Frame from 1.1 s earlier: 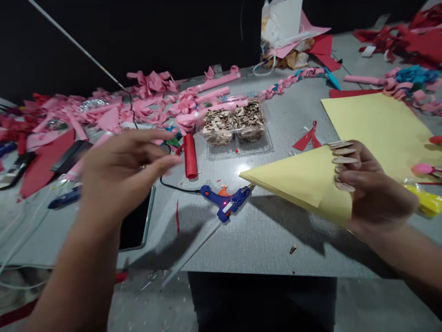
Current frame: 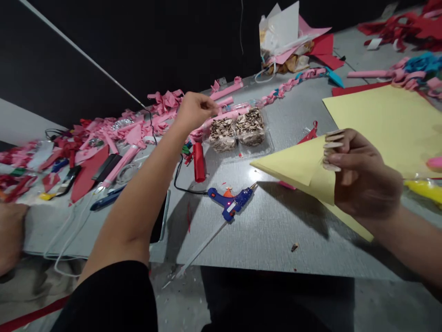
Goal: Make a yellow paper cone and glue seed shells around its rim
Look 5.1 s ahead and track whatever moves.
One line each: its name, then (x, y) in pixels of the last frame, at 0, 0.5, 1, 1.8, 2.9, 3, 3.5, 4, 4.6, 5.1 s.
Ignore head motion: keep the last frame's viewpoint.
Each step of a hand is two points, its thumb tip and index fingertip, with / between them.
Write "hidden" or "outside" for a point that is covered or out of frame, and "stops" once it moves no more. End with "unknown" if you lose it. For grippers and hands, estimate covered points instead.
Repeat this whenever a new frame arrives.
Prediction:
yellow paper cone with seed shells: (305, 168) (309, 163) (308, 164) (307, 164) (306, 165) (306, 165) (294, 165) stops
blue hot glue gun: (233, 202) (233, 202) (233, 202) (233, 202) (233, 202) (233, 202) (233, 202) (233, 203) (214, 190) (203, 180)
left hand: (218, 112)/(217, 111) (222, 117)/(215, 110) (223, 119)/(221, 108) (224, 121)/(220, 111) unknown
right hand: (324, 163)/(343, 156) (329, 155)/(349, 149) unknown

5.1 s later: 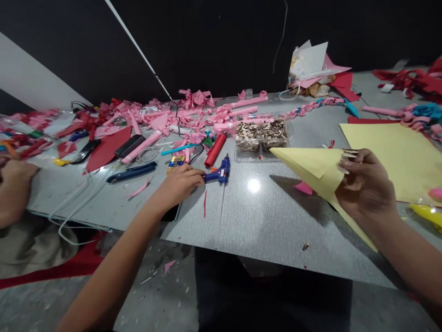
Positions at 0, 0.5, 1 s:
yellow paper cone with seed shells: (317, 170) (311, 168) (301, 186)
left hand: (198, 180)/(202, 186) (258, 214)/(253, 207) (286, 219)/(282, 218)
right hand: (337, 168)/(357, 165) (337, 173)/(361, 179) (319, 221)/(338, 248)

